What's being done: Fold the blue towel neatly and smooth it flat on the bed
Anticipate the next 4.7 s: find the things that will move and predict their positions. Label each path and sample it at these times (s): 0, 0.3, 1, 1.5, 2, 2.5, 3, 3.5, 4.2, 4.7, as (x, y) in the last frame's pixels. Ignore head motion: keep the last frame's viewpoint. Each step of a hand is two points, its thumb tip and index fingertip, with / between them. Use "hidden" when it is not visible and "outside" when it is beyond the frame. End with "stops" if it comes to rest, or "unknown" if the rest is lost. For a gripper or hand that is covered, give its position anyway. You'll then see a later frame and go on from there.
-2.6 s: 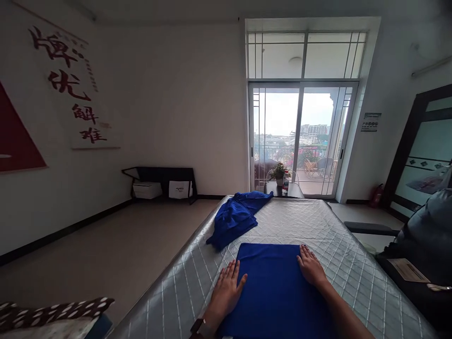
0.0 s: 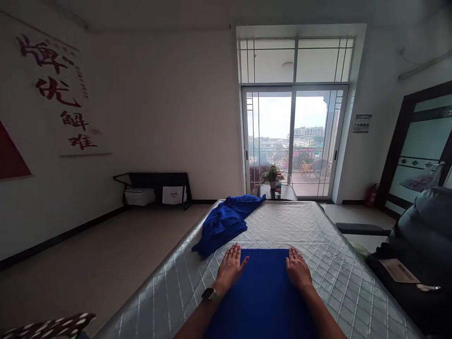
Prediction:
left hand: (249, 259)/(243, 247) (289, 262)/(286, 250) (244, 258)/(237, 248) (244, 258)/(237, 248) (243, 258)/(237, 249) (291, 264)/(287, 253) (251, 258)/(245, 249) (242, 258)/(235, 249) (266, 269)/(262, 256) (237, 273)/(231, 260)
right hand: (288, 260)/(290, 249) (290, 262)/(290, 250) (289, 260)/(291, 249) (284, 261)/(288, 251) (284, 261)/(289, 250) (288, 265)/(289, 251) (286, 261)/(290, 250) (286, 267)/(290, 255) (287, 268)/(291, 256) (289, 276)/(292, 262)

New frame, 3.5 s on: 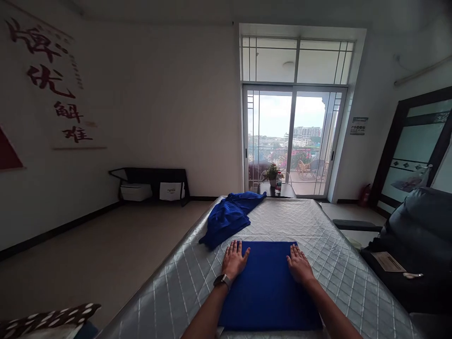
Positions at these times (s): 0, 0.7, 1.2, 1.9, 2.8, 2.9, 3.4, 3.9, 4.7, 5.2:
left hand: (248, 249)/(240, 242) (271, 259)/(266, 248) (243, 263)/(237, 252) (295, 282)/(291, 265) (238, 287)/(232, 269) (238, 288)/(230, 270) (298, 313)/(293, 284) (235, 315)/(229, 289) (233, 318)/(224, 288) (248, 309)/(238, 284)
right hand: (289, 257)/(292, 247) (289, 259)/(292, 248) (292, 265)/(294, 253) (293, 276)/(293, 261) (296, 294)/(298, 276) (297, 304)/(301, 285) (298, 307)/(300, 287) (298, 306)/(300, 286) (294, 283)/(296, 267) (291, 283)/(295, 269)

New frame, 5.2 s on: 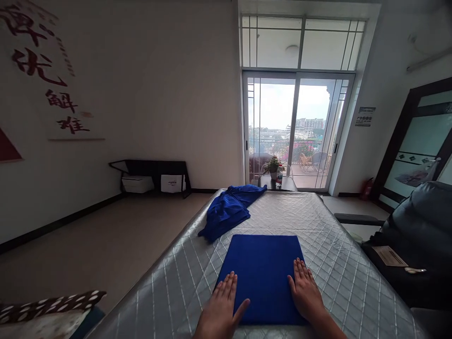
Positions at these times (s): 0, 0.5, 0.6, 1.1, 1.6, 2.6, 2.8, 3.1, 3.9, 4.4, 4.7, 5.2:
left hand: (246, 302)/(237, 277) (279, 275)/(273, 257) (266, 275)/(258, 257) (240, 274)/(230, 258) (240, 274)/(230, 257) (270, 257)/(265, 244) (247, 254)/(240, 242) (245, 253)/(236, 242) (246, 252)/(236, 242) (246, 254)/(235, 242) (270, 245)/(259, 235) (280, 247)/(272, 238)
right hand: (290, 278)/(295, 263) (291, 278)/(295, 264) (291, 278)/(295, 263) (291, 275)/(294, 261) (289, 260)/(293, 247) (290, 259)/(293, 247) (290, 259)/(293, 248) (290, 258)/(293, 247) (287, 246)/(290, 236) stops

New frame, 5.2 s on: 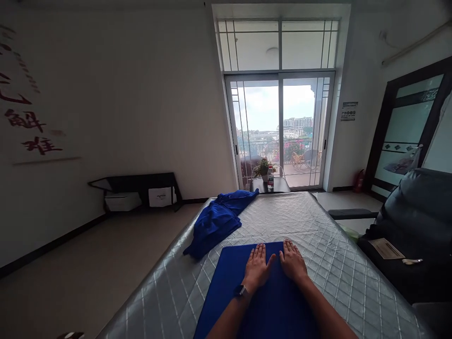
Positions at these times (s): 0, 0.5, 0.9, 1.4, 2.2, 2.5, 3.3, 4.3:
left hand: (273, 256)/(264, 246) (256, 256)/(247, 247) (258, 256)/(249, 246) (282, 254)/(276, 245) (230, 257)/(222, 249) (255, 254)/(248, 244) (242, 261)/(243, 249) (241, 261)/(238, 250)

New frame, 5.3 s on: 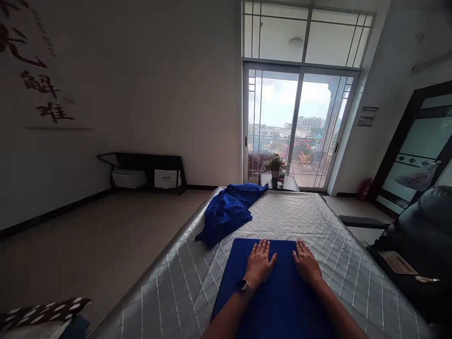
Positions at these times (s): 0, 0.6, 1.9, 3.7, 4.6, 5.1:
right hand: (294, 253)/(296, 242) (294, 253)/(297, 242) (296, 262)/(298, 249) (295, 254)/(296, 242) (297, 265)/(298, 250) (297, 263)/(299, 250)

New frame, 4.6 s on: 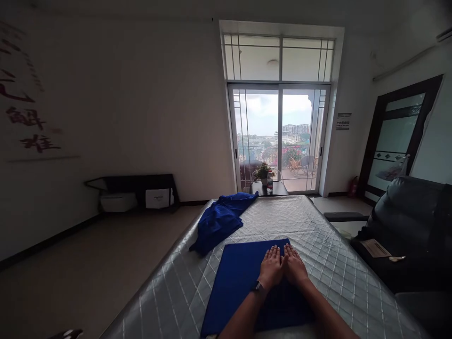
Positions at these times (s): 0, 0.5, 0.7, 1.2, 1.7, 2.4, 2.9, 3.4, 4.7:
left hand: (286, 258)/(280, 248) (237, 265)/(231, 254) (241, 262)/(232, 252) (285, 273)/(280, 259) (228, 279)/(226, 265) (291, 294)/(284, 273) (227, 312)/(219, 288) (252, 315)/(245, 285) unknown
right hand: (283, 259)/(284, 247) (283, 258)/(285, 247) (284, 263)/(286, 251) (286, 271)/(286, 257) (285, 268)/(287, 255) (291, 294)/(291, 276) (290, 293)/(291, 275) (291, 313)/(294, 291) (291, 300)/(292, 282)

